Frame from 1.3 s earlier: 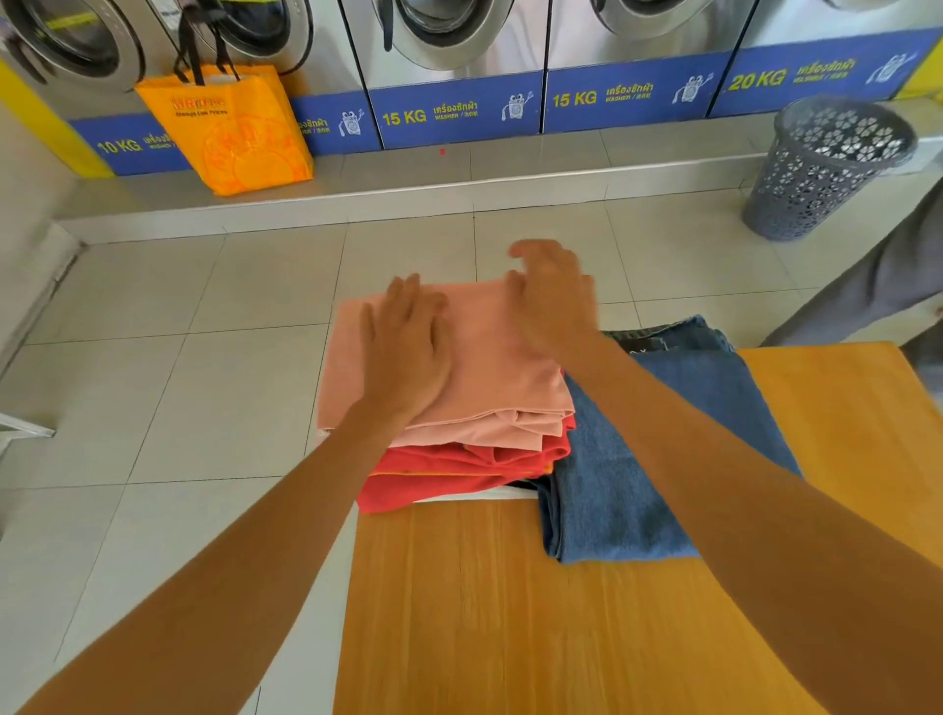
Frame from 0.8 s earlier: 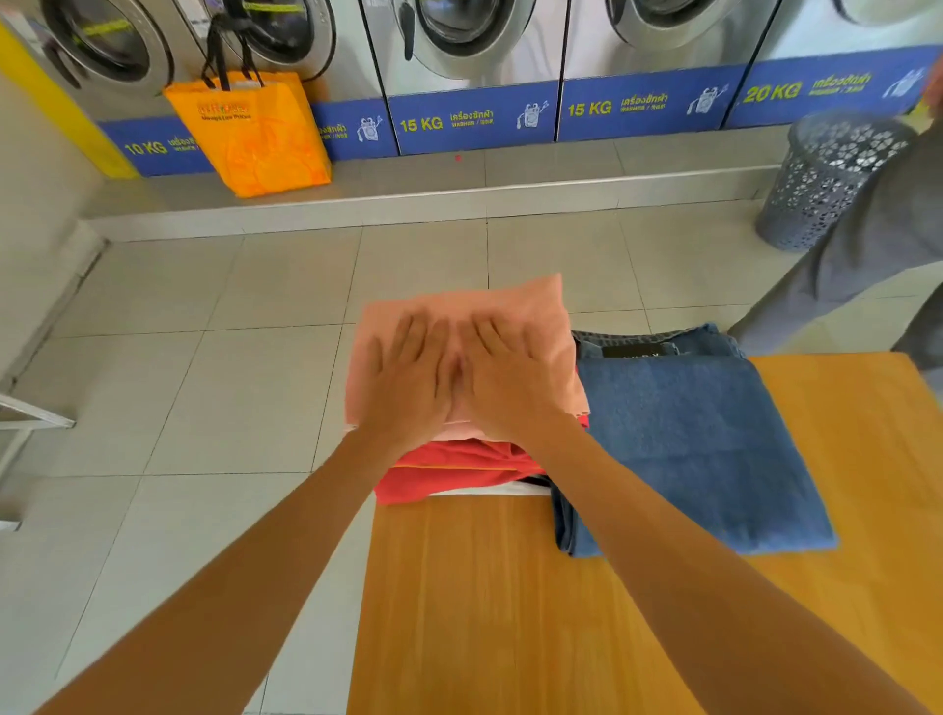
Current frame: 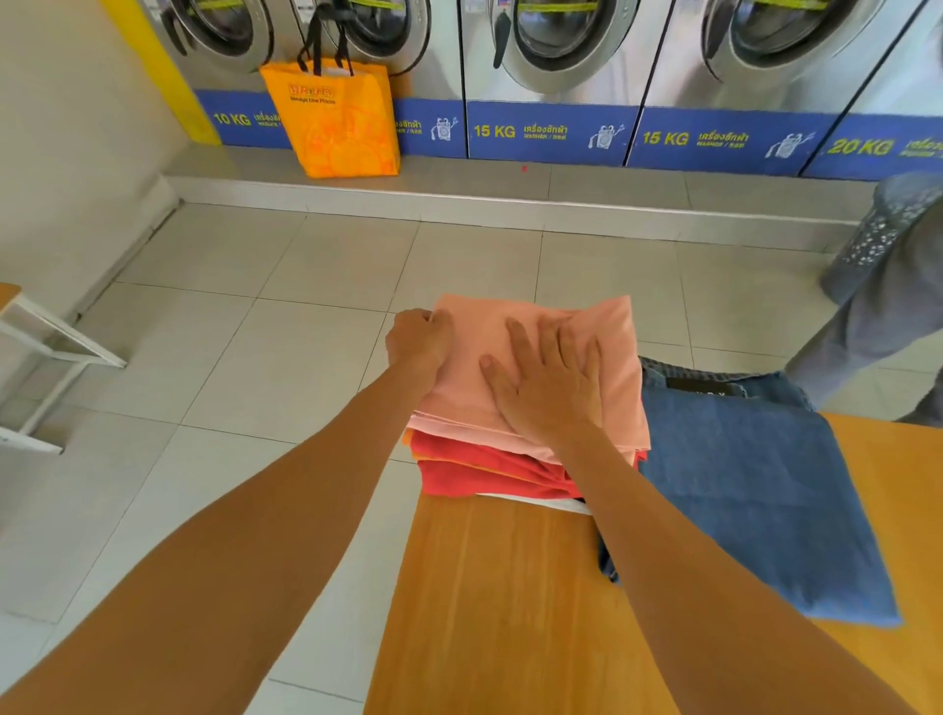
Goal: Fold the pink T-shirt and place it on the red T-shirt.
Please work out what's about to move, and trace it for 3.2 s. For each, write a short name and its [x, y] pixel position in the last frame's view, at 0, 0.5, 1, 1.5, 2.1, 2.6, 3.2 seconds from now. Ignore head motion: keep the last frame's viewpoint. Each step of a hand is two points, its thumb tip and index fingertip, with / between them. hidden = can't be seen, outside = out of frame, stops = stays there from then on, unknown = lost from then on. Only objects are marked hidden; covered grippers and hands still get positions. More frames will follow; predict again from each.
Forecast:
left hand: [437, 313]/[443, 334] [509, 338]/[508, 326] [510, 349]/[483, 311] [510, 348]/[481, 313] [491, 335]/[480, 311] [464, 321]/[448, 292] [423, 371]/[410, 404]
right hand: [492, 357]/[517, 317] [512, 369]/[525, 325] [614, 357]/[640, 383] [618, 387]/[636, 415] [598, 341]/[614, 307] [566, 360]/[584, 331] [576, 379]/[577, 343]

